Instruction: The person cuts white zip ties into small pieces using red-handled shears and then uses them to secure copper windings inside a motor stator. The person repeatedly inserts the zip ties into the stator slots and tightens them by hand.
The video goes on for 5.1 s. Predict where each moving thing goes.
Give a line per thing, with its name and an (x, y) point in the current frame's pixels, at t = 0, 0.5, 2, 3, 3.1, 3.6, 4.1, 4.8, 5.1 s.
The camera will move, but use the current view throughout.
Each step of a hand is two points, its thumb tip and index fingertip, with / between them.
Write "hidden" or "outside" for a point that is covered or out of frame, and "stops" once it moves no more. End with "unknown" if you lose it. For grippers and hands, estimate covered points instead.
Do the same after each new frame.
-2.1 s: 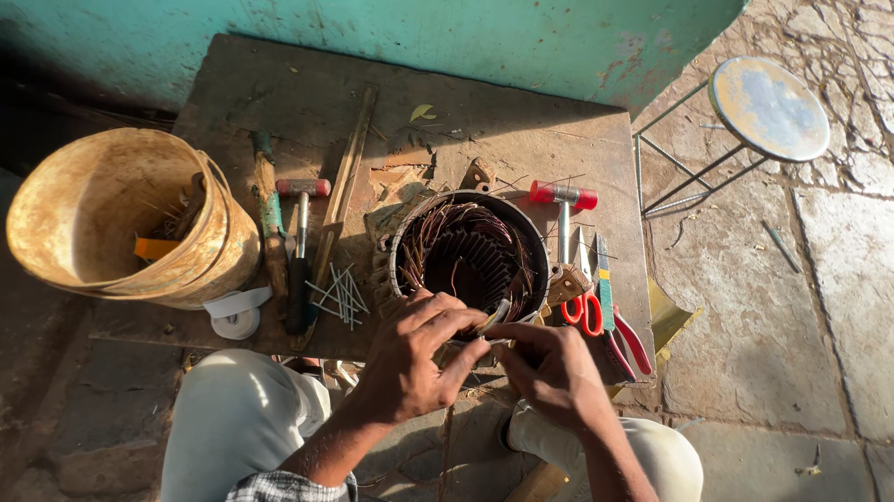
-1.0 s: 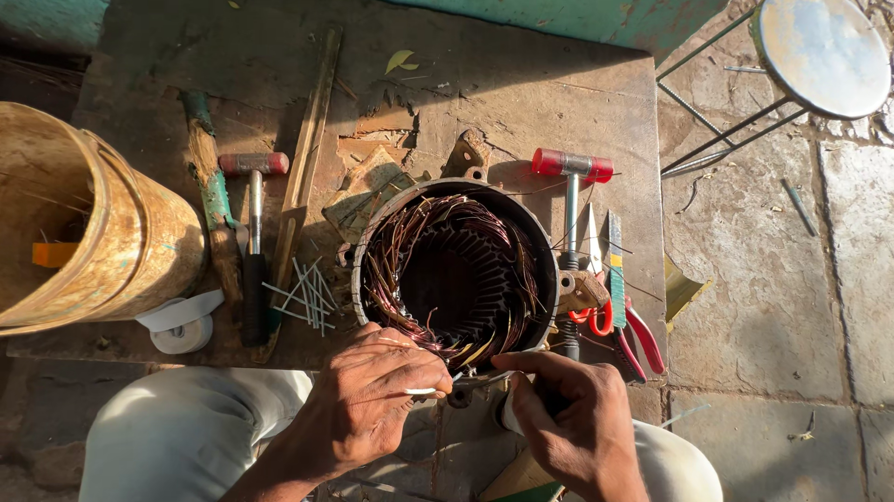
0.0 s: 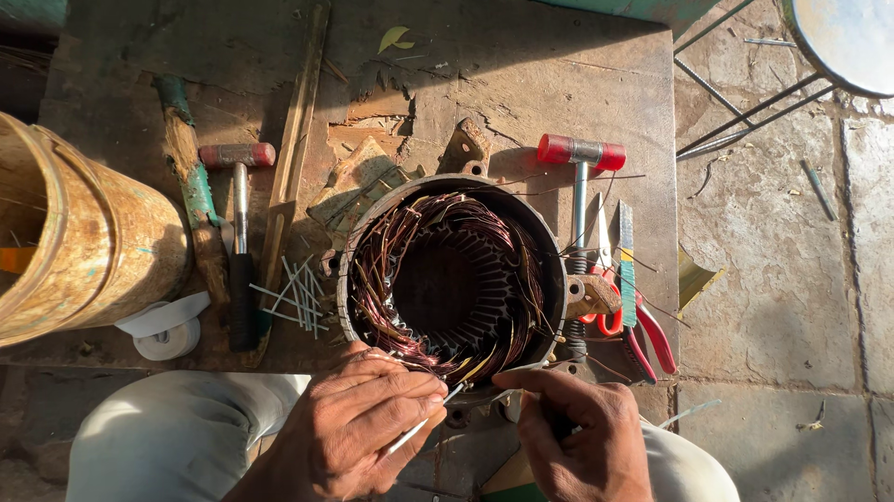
white sleeved wire tie: (444, 399) (447, 402) (446, 368) (456, 409) (456, 412) (457, 399) (459, 418) (461, 393) (462, 391)
left hand: (435, 421)/(433, 405) (427, 435)/(425, 420) (467, 366)/(455, 366) (450, 444)/(454, 428) (458, 462)/(456, 431) (434, 419)/(429, 410) (450, 423)/(452, 398) (403, 390)/(418, 366) (398, 386)/(412, 364)
right hand: (534, 406)/(508, 377) (507, 400)/(491, 379) (473, 387)/(487, 362) (508, 371)/(500, 342) (507, 373)/(501, 345) (510, 378)/(504, 353) outside/(487, 498) (549, 409)/(551, 398) (572, 382)/(576, 378)

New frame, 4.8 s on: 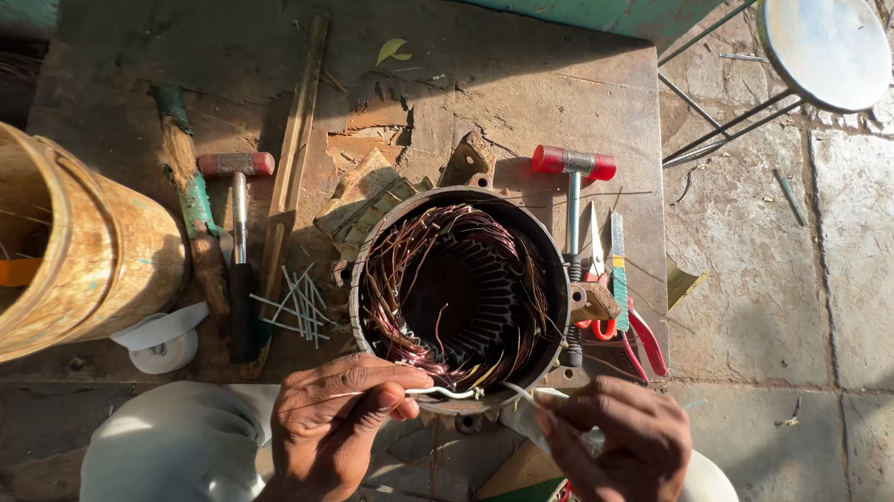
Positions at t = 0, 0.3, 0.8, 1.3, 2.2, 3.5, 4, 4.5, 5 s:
white sleeved wire tie: (458, 395) (460, 392) (454, 396) (457, 396) (497, 403) (519, 406) (545, 367) (528, 435) (508, 428)
left hand: (404, 392)/(418, 369) (398, 389)/(411, 367) (396, 391)/(406, 370) (416, 422)/(408, 411) (518, 409)/(478, 400) (490, 400)/(483, 390) (464, 360)/(453, 315) (443, 317)/(440, 269) (432, 310)/(430, 271)
right hand: (542, 408)/(544, 398) (563, 382)/(568, 379) (547, 388)/(549, 377) (554, 417)/(566, 417) (503, 368)/(510, 364) (505, 403)/(505, 388) (521, 373)/(530, 363) (508, 413)/(517, 408) (489, 406)/(499, 398)

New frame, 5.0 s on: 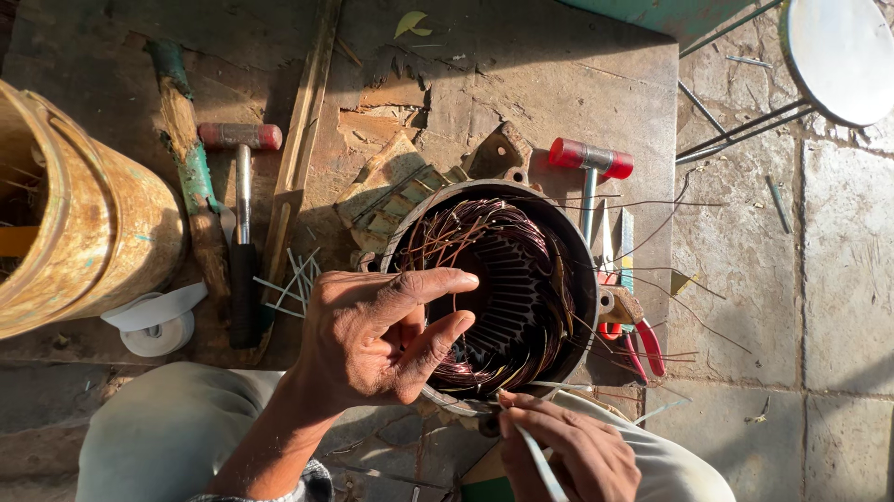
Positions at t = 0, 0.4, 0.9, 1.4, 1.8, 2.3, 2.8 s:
white sleeved wire tie: (525, 435) (532, 431) (543, 430) (524, 436) (524, 431) (540, 432) (536, 430)
left hand: (467, 318)/(469, 276) (464, 318)/(466, 276) (454, 314)/(460, 277) stops
right hand: (505, 410)/(517, 404) (515, 408)/(530, 406) (520, 402)/(532, 398) (513, 410)/(525, 417) (509, 405)/(522, 407) (507, 385)/(515, 375) (507, 397)/(511, 387)

